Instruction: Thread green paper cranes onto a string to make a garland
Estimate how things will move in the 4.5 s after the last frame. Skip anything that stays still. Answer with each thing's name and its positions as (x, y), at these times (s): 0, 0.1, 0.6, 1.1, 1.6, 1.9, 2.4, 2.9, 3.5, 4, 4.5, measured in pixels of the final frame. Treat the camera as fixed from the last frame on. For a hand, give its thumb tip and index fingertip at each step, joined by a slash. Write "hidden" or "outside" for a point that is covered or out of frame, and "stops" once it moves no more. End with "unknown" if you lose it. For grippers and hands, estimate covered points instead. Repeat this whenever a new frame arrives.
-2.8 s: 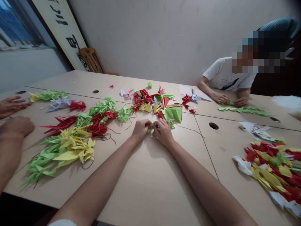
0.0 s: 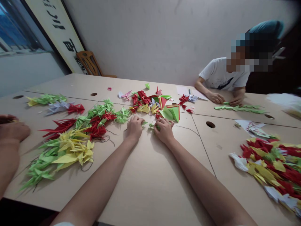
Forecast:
left hand: (141, 122)/(145, 121) (142, 122)/(145, 118) (148, 127)/(154, 124) (146, 127)/(150, 125) (143, 126)/(147, 123) (143, 122)/(144, 121) (145, 123)/(148, 122) (143, 123)/(145, 120) (147, 127)/(153, 123) (145, 125)/(148, 122) (141, 123)/(146, 120)

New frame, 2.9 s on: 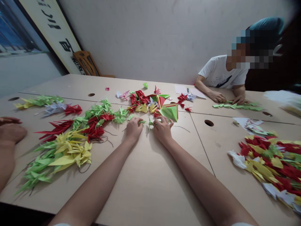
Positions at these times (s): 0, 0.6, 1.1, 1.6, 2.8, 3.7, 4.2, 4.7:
left hand: (141, 123)/(143, 120) (145, 127)/(151, 122) (143, 125)/(146, 122) (139, 123)/(144, 120) (139, 125)/(143, 124) (145, 126)/(149, 122) (145, 126)/(148, 123) (141, 124)/(146, 124)
right hand: (155, 124)/(153, 125) (152, 126)/(149, 126) (154, 126)/(152, 124) (158, 125)/(155, 123) (163, 124)/(158, 122) (155, 126)/(152, 126) (152, 125)/(151, 126) (154, 124)/(152, 125)

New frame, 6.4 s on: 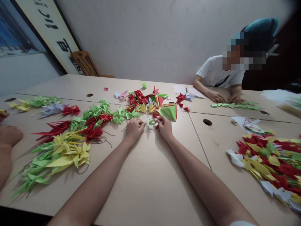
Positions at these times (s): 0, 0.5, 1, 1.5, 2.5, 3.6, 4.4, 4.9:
string of green paper cranes: (150, 123) (148, 124) (148, 125) (148, 125) (145, 121) (147, 124) (171, 123) (172, 123)
left hand: (145, 123)/(144, 124) (147, 126)/(149, 120) (147, 126)/(150, 124) (148, 127)/(149, 124) (145, 122)/(145, 121) (150, 125)/(152, 123) (138, 122)/(141, 115) (141, 123)/(142, 119)

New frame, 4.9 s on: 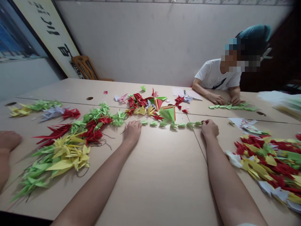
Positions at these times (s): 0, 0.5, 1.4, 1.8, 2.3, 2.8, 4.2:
string of green paper cranes: (171, 125) (170, 124) (163, 127) (163, 125) (162, 126) (162, 125) (167, 125)
left hand: (140, 125)/(141, 122) (139, 126)/(142, 125) (156, 133)/(157, 129) (169, 133)/(168, 121) (167, 134)/(164, 131) (178, 133)/(174, 128) (146, 129)/(147, 125)
right hand: (204, 123)/(203, 123) (199, 122)/(199, 123) (197, 122)/(196, 123) stops

